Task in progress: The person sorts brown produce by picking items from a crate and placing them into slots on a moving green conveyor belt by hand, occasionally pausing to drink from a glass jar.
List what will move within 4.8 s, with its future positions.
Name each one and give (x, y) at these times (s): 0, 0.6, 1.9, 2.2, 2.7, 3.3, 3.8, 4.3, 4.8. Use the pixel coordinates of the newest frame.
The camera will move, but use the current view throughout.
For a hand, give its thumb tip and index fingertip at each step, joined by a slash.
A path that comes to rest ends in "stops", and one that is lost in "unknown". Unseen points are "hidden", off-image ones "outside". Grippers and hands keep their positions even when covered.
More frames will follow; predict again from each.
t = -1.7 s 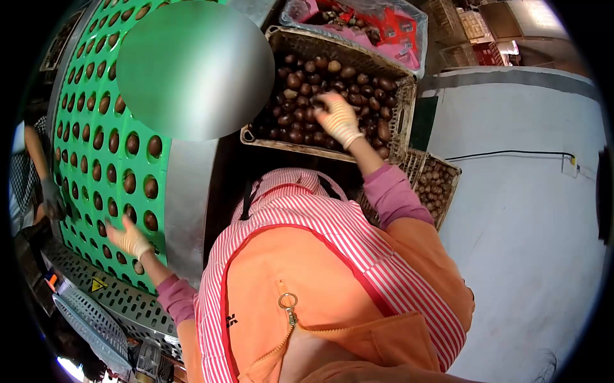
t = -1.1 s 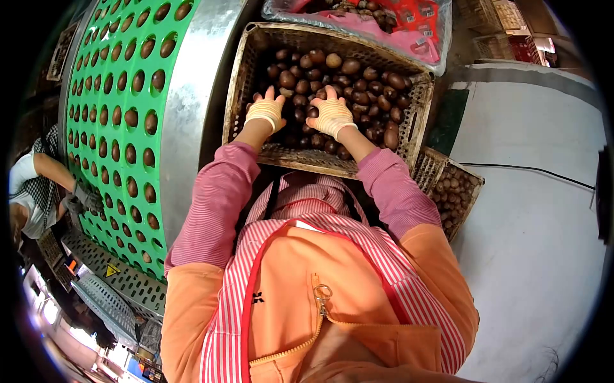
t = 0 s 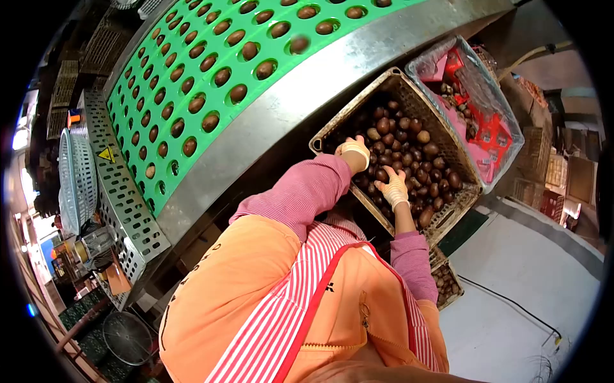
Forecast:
handful of brown produce: hidden (218, 142) hidden hidden (156, 192) hidden hidden hidden hidden
handful of brown produce: (383, 176) (361, 152) (241, 118) (241, 117) (242, 116) (180, 175) (203, 148) (242, 130) (240, 129)
left hand: (355, 165)/(360, 151) (229, 163)/(233, 137) (153, 192)/(149, 180) (150, 197)/(145, 181) (159, 192)/(154, 187) (175, 175)/(179, 159) (149, 175)/(152, 162) (144, 182)/(143, 170) (137, 168)/(135, 157)
right hand: (376, 184)/(385, 167) (382, 133)/(362, 122) (248, 98)/(232, 100) (248, 101)/(233, 101) (247, 100)/(234, 101) (184, 192)/(170, 157) (185, 144)/(194, 126) (238, 107)/(228, 103) (237, 106)/(229, 102)

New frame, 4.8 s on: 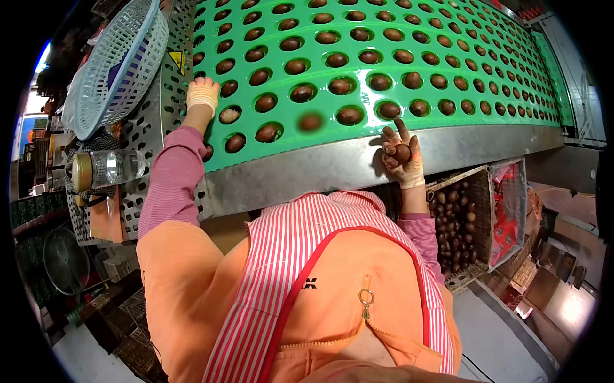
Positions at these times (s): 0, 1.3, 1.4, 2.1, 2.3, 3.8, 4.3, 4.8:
clear glass jar: (113, 167) (113, 167) (113, 167) (113, 167) (115, 162) (375, 255) (444, 382) (479, 374)
gold jar lid: (83, 171) (83, 171) (83, 171) (83, 171) (88, 161) (422, 144) hidden hidden
left hand: (209, 100)/(212, 86) (204, 75)/(204, 70) (207, 79)/(203, 73) (144, 167)/(108, 195) (143, 156)/(115, 176) (365, 221)/(341, 141) unknown
right hand: (418, 137)/(397, 120) (370, 135)/(382, 120) (371, 135)/(383, 120) (366, 140)/(373, 127) (367, 141)/(373, 128) (438, 150)/(416, 123) (436, 159)/(417, 136) (435, 161)/(412, 136)

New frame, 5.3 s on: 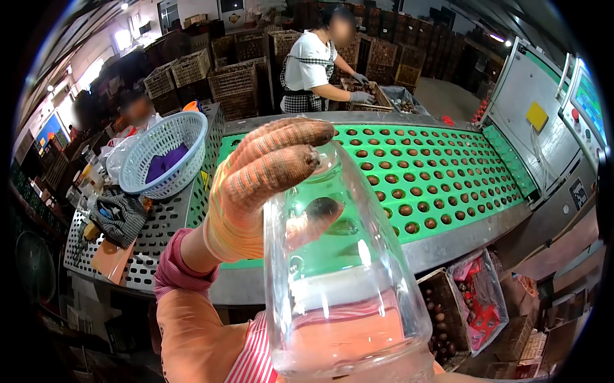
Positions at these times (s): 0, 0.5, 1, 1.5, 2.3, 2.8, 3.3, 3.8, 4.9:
clear glass jar: (342, 266) (343, 261) (335, 259) (329, 255) (330, 253) (338, 254) (346, 253) (347, 252) (351, 246)
left hand: (332, 213)/(323, 161) (333, 203)/(321, 156) (331, 202)/(312, 148) (325, 194)/(303, 146) (317, 186)/(306, 146) (323, 194)/(328, 134) (326, 178)/(311, 135) (322, 174)/(320, 142) (326, 170)/(320, 123)

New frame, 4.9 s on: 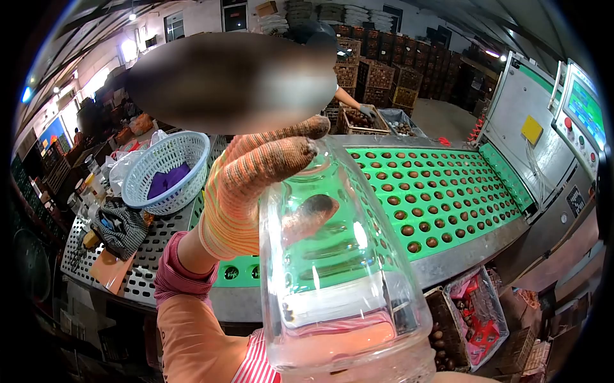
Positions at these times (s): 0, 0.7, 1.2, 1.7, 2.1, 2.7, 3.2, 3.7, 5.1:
clear glass jar: (339, 262) (338, 266) (336, 268) (340, 277) (339, 292) (339, 306) (359, 304) (367, 284) (387, 284)
left hand: (318, 195)/(311, 155) (319, 197)/(307, 146) (313, 188)/(299, 147) (317, 189)/(292, 146) (318, 217)/(302, 145) (324, 212)/(315, 185) (335, 220)/(342, 174) (331, 194)/(336, 160) (364, 196)/(394, 134)

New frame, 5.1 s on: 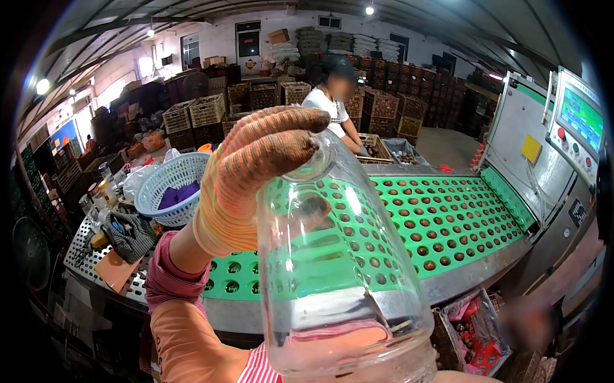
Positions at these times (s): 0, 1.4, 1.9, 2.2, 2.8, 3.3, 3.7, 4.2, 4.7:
clear glass jar: (339, 260) (271, 258) (257, 274) (281, 250) (233, 255) (224, 257) (211, 261) (147, 235) (131, 237)
gold jar lid: hidden hidden hidden (297, 214) (220, 227) (202, 230) (191, 237) (140, 218) (125, 212)
left hand: (328, 199)/(325, 147) (261, 186)/(233, 109) (270, 247)/(250, 196) (293, 292)/(282, 250) (250, 279)/(234, 255) (242, 280)/(225, 256) (231, 282)/(212, 258) (173, 249)/(160, 233) (158, 246)/(148, 236)
right hand: (370, 306)/(351, 296) (360, 310)/(351, 295) (345, 288)/(342, 275) (301, 237)/(314, 192) (231, 247)/(241, 207) (225, 251)/(209, 213) (210, 250)/(191, 221) (234, 259)/(235, 244) (275, 312)/(276, 302)

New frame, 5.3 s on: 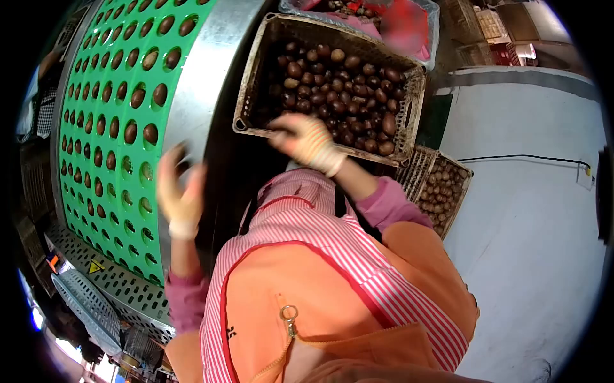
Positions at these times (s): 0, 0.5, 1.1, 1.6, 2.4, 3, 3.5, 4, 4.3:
handful of brown produce: hidden hidden hidden (244, 118) (108, 213) (110, 194) hidden hidden hidden
handful of brown produce: hidden hidden hidden (323, 95) (121, 172) (137, 225) hidden hidden hidden
left hand: (197, 166)/(183, 145) (309, 132)/(313, 108) (309, 130)/(305, 109) (254, 134)/(245, 114) (108, 205)/(103, 202) (114, 197)/(107, 191) (129, 130)/(116, 118) (290, 76)/(303, 67) (299, 78)/(300, 69)
right hand: (275, 138)/(272, 126) (330, 111)/(317, 100) (316, 105)/(315, 95) (313, 96)/(314, 88) (125, 172)/(117, 159) (148, 242)/(143, 243) (224, 121)/(225, 109) (305, 91)/(303, 79) (299, 99)/(305, 82)

